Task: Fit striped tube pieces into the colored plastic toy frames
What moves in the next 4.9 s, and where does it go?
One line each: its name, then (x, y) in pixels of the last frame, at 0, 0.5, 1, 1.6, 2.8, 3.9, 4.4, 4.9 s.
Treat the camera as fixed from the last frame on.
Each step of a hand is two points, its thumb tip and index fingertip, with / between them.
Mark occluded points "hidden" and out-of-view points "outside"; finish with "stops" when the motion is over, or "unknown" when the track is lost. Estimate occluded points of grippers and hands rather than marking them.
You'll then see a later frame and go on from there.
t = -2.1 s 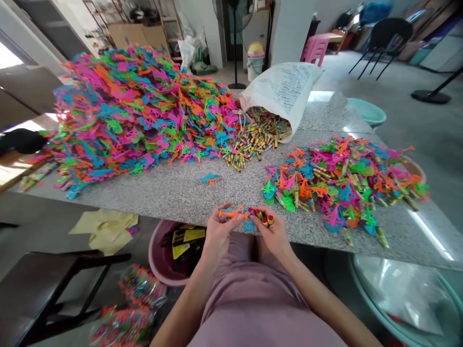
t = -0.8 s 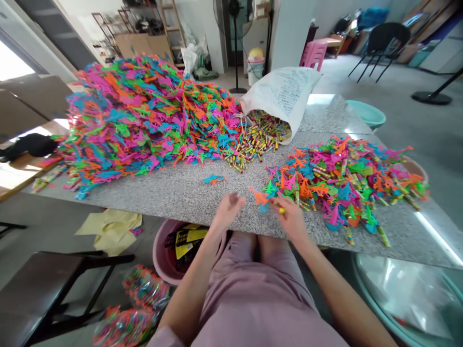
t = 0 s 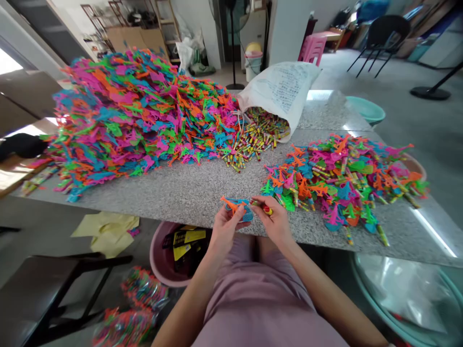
blue and orange plastic toy frame: (239, 208) (241, 210) (267, 193) hidden hidden hidden hidden hidden
pink and green plastic toy frame: hidden hidden hidden (197, 166) (240, 213) (256, 205) hidden hidden
pink and blue plastic toy frame: hidden hidden hidden hidden (200, 173) (200, 173) (209, 184) (229, 203)
small bunch of striped tubes: (264, 207) (269, 213) (290, 204) (264, 203) (256, 210) (271, 202) (267, 201) (254, 206)
left hand: (243, 210)/(241, 207) (248, 213)/(246, 212) (250, 193)/(244, 187) (207, 175)/(207, 171) (240, 212)/(238, 208) (245, 204)/(241, 199) (216, 186)/(211, 180) (233, 196)/(232, 201)
right hand: (253, 206)/(250, 201) (259, 211)/(252, 206) (286, 200)/(278, 193) (255, 204)/(253, 198) (254, 214)/(250, 207) (276, 204)/(269, 198) (266, 205)/(263, 186) (248, 207)/(246, 202)

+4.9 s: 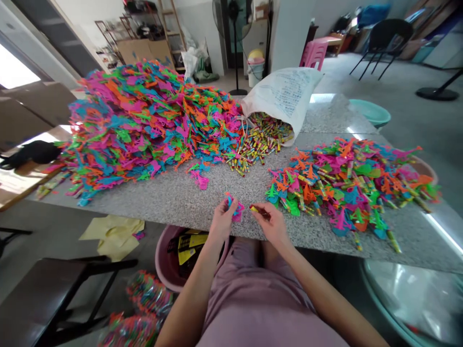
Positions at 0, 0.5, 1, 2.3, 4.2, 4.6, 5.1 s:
pink and blue plastic toy frame: (235, 207) (250, 209) (257, 206) hidden hidden hidden hidden
large bunch of striped tubes: hidden hidden hidden (233, 159) (228, 184) (229, 186) (225, 190)
left hand: (238, 200)/(237, 205) (251, 204)/(247, 207) (254, 203)/(250, 203) (236, 171)/(233, 162) (226, 193)/(225, 186) (228, 193)/(226, 187) (223, 196)/(221, 187)
right hand: (254, 211)/(251, 206) (264, 213)/(258, 208) (266, 214)/(258, 210) (235, 166)/(235, 160) unknown

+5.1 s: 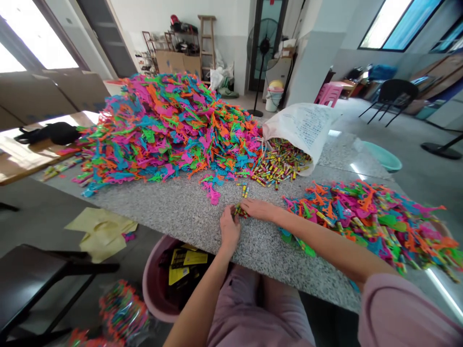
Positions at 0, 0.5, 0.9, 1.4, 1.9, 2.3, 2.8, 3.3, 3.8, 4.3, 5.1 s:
pink plastic toy frame: (213, 194) (213, 194) (213, 194) (213, 194) (225, 205) (252, 237) (261, 239) (339, 210) hidden hidden hidden
large bunch of striped tubes: (239, 210) (240, 206) (249, 209) (254, 211) (257, 223) (281, 248) (281, 257) (336, 228) (247, 198) (259, 198) (263, 201)
left hand: (235, 216)/(235, 206) (232, 215)/(233, 209) (241, 218)/(244, 215) (250, 213)/(249, 200) (230, 205)/(224, 203) (259, 238)/(256, 235) (273, 244)/(266, 241) (250, 192)/(244, 188) (239, 198)/(240, 192) (248, 205)/(250, 203) (205, 188)/(203, 187)
right hand: (245, 210)/(242, 211) (244, 210)/(245, 209) (242, 210)/(244, 207) (249, 218)/(252, 208) (250, 225)/(252, 220) (270, 249)/(270, 244) (280, 261)/(273, 248) (324, 224)/(328, 217) (246, 206)/(249, 198) (252, 201)/(255, 198) (259, 204)/(262, 199)

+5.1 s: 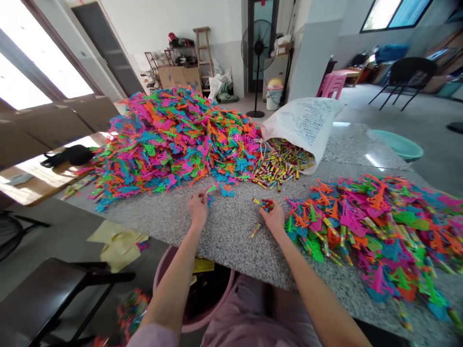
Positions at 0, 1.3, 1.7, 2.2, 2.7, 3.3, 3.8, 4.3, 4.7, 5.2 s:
green and pink plastic toy frame: (208, 194) (258, 245) (259, 249) (260, 247) (261, 251) (272, 250) (315, 242) hidden hidden hidden
blue and orange plastic toy frame: hidden (264, 206) (264, 206) (264, 206) (264, 206) (264, 206) (264, 206) (264, 206) (267, 204) (284, 252)
large bunch of striped tubes: (265, 204) (275, 246) (282, 241) (285, 245) (291, 252) (304, 250) (322, 250) (382, 267) (330, 254) (312, 258)
left hand: (205, 196)/(204, 194) (262, 236)/(260, 238) (259, 241)/(258, 239) (261, 242)/(257, 241) (265, 248)/(262, 248) (273, 243)/(269, 244) (308, 228)/(310, 230) (341, 201)/(326, 195) (270, 208)/(268, 201) (288, 250)/(278, 242)
right hand: (261, 208)/(264, 202) (264, 255)/(264, 240) (272, 248)/(272, 236) (274, 249)/(277, 240) (277, 257)/(279, 251) (294, 252)/(294, 246) (305, 246)/(308, 237) (383, 250)/(383, 251) (323, 240)/(323, 237) (297, 258)/(296, 251)

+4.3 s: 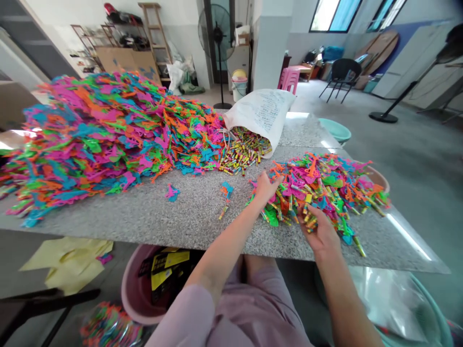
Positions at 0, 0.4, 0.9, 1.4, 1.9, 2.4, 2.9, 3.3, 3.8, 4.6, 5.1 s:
blue and orange plastic toy frame: (226, 189) (227, 189) (233, 221) (236, 229) (237, 231) hidden hidden hidden hidden hidden hidden
pink and blue plastic toy frame: (173, 193) (173, 193) (173, 193) (173, 193) (173, 193) (173, 193) (173, 195) (198, 203) (216, 226) (235, 218) hidden
large bunch of striped tubes: (309, 219) (274, 218) (259, 223) (264, 235) (261, 243) (299, 188) (237, 206) (232, 217) (243, 234) (257, 226) (241, 226)
left hand: (282, 176)/(273, 173) (233, 192)/(231, 187) (240, 221)/(234, 217) (242, 227)/(238, 221) (242, 231)/(239, 225) (222, 215)/(216, 213) (185, 197)/(179, 195) (199, 204)/(193, 201) (221, 228)/(220, 228) (232, 221)/(230, 213) (207, 174)/(205, 165)
right hand: (308, 206)/(310, 207) (268, 207)/(270, 206) (247, 225)/(248, 221) (252, 239)/(252, 234) (249, 245)/(250, 243) (287, 187)/(292, 186) (228, 209)/(234, 204) (222, 218)/(225, 216) (234, 237)/(234, 232) (248, 228)/(251, 225) (238, 225)/(235, 225)

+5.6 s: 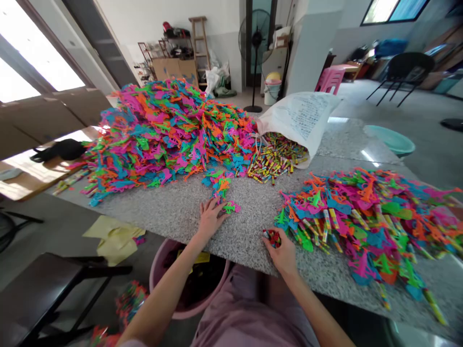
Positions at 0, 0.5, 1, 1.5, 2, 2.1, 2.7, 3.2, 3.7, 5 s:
green and pink plastic toy frame: (230, 207) (244, 234) (243, 244) (247, 247) (304, 207) hidden hidden hidden hidden hidden
orange and green plastic toy frame: (224, 185) (224, 185) (224, 185) (224, 185) (224, 185) (224, 185) (249, 230) (249, 250) (261, 259) hidden
large bunch of striped tubes: (273, 237) (259, 233) (274, 251) (275, 258) (333, 228) (369, 206) (266, 222) (269, 240) (285, 258) (269, 222)
left hand: (228, 214)/(228, 204) (242, 239)/(235, 233) (246, 245)/(246, 239) (254, 251)/(253, 246) (266, 225)/(257, 212) (247, 207)/(233, 196) (241, 230)/(245, 224) (254, 247)/(241, 228) (257, 245)/(252, 240) unknown
right hand: (266, 237)/(268, 232) (252, 235)/(253, 233) (263, 251)/(263, 245) (267, 259)/(264, 254) (321, 223)/(320, 219) (358, 204)/(360, 201) (261, 226)/(261, 223) (261, 242)/(262, 239) (272, 256)/(271, 252) (259, 223)/(261, 214)

